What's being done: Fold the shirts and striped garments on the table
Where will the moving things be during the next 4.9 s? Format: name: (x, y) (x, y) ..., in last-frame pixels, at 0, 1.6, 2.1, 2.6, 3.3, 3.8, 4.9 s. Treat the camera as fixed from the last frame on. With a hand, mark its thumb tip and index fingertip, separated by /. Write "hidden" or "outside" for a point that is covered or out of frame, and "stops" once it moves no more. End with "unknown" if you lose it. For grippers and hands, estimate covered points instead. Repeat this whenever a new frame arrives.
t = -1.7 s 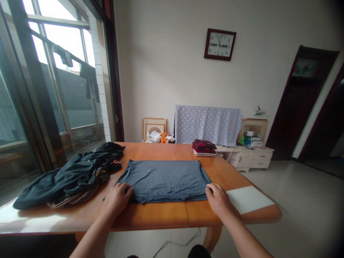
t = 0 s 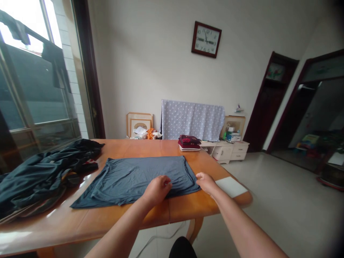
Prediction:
blue-gray shirt: (142, 179) (142, 177) (143, 178) (143, 180) (133, 180) stops
left hand: (170, 186)/(170, 185) (190, 181)/(188, 178) (185, 182)/(186, 179) (186, 180)/(186, 177) (151, 183)/(151, 175) (142, 192)/(144, 181) (140, 188)/(145, 188)
right hand: (198, 181)/(195, 177) (188, 172)/(189, 173) (185, 158)/(187, 159) (181, 159)/(183, 157) (154, 156)/(155, 155) (145, 161)/(148, 161) (149, 158)/(149, 158)

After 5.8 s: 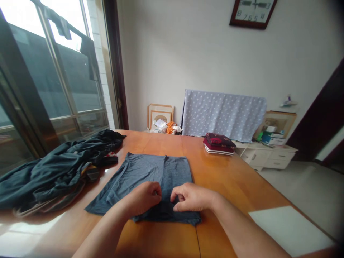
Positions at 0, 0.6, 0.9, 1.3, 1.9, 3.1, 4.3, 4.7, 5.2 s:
blue-gray shirt: (154, 178) (157, 185) (161, 181) (159, 180) (165, 180) (158, 183) (153, 185) (154, 188) (150, 189)
left hand: (158, 199)/(160, 199) (169, 154)/(164, 158) (170, 154)/(167, 155) (164, 156)/(163, 153) (182, 157)/(181, 156) (163, 163)/(165, 161) (164, 166)/(166, 161) (167, 167)/(167, 162) (169, 185)/(163, 173)
right hand: (177, 213)/(172, 203) (177, 214)/(168, 199) (177, 210)/(169, 197) (176, 209)/(169, 196) (177, 208)/(169, 196) (177, 214)/(168, 201) (173, 221)/(163, 207) (185, 176)/(179, 173) (185, 177)/(181, 174)

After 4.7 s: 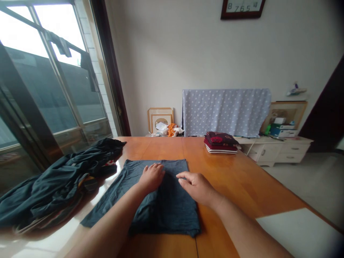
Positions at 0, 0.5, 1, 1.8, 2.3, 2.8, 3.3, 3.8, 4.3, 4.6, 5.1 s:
blue-gray shirt: (152, 196) (145, 199) (145, 199) (131, 200) (140, 204) (165, 190) (170, 189) (174, 189) (173, 189) (173, 187) (171, 185)
left hand: (164, 173)/(165, 167) (165, 193)/(160, 180) (110, 200)/(100, 203) (107, 209)/(99, 212) (109, 208)/(110, 206) (166, 201)/(173, 192) (181, 207)/(188, 199) (185, 202)/(186, 202) (184, 208)/(181, 202) (182, 209)/(181, 201) (183, 211)/(181, 202)
right hand: (181, 183)/(176, 179) (182, 183)/(179, 179) (174, 173)/(174, 175) (114, 177)/(122, 174) (129, 168)/(132, 169) (174, 160)/(176, 159) (182, 166)/(182, 162) (185, 168)/(184, 165) (187, 164)/(187, 164) (182, 160)/(181, 159) (183, 159)/(183, 159)

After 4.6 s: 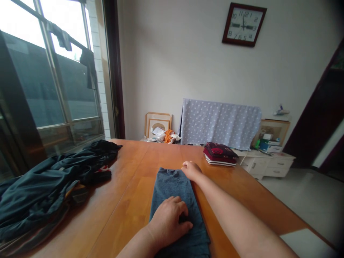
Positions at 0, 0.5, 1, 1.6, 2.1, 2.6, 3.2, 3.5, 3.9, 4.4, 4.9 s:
blue-gray shirt: (176, 201) (174, 198) (174, 200) (177, 208) (177, 211) (178, 211) (177, 212) (178, 212) (178, 212) (176, 203) (174, 198)
left hand: (190, 228)/(187, 218) (190, 231)/(188, 219) (188, 225)/(188, 219) (166, 190)/(165, 193) (168, 197)/(169, 198) (178, 255)/(175, 238) (162, 248)/(163, 249) (174, 237)/(164, 247) (165, 216)/(160, 222) (173, 194)/(166, 182) (174, 174)/(170, 172)
right hand: (185, 170)/(183, 168) (185, 169)/(184, 169) (181, 168)/(179, 168) (195, 197)/(194, 192) (216, 248)/(203, 232) (211, 232)/(204, 230) (211, 246)/(204, 244) (208, 237)/(204, 240) (192, 226)/(190, 225) (181, 219)/(179, 218) (181, 218)/(178, 217)

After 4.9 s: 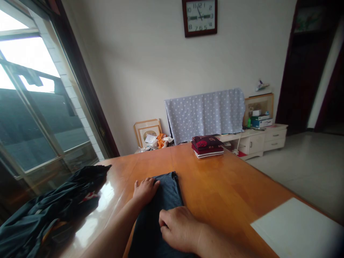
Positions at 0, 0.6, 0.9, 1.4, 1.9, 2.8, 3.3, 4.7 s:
blue-gray shirt: (160, 208) (163, 202) (163, 200) (164, 198) (165, 200) (164, 200) (167, 200) (161, 205)
left hand: (159, 182)/(157, 181) (169, 178)/(173, 175) (172, 177)/(174, 173) (174, 176)/(175, 173) (172, 176)/(179, 175) (175, 176)/(175, 175) (177, 173)/(177, 167) unknown

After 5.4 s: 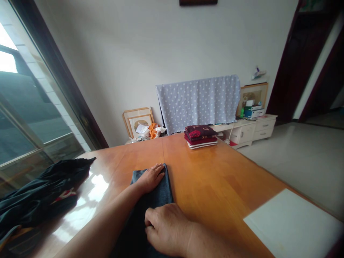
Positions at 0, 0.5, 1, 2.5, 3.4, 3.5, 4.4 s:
blue-gray shirt: (148, 203) (149, 203) (147, 204) (140, 224) stops
left hand: (165, 175)/(166, 167) (169, 174)/(167, 165) (148, 175)/(146, 169) (117, 218)/(128, 205) (126, 229)/(131, 211) (126, 227)/(131, 210) (130, 224)/(134, 208)
right hand: (148, 231)/(149, 228) (149, 230)/(148, 228) (149, 230)/(148, 229) (149, 234)/(148, 237) (163, 206)/(164, 210) (166, 195)/(168, 198) (167, 201)/(172, 203)

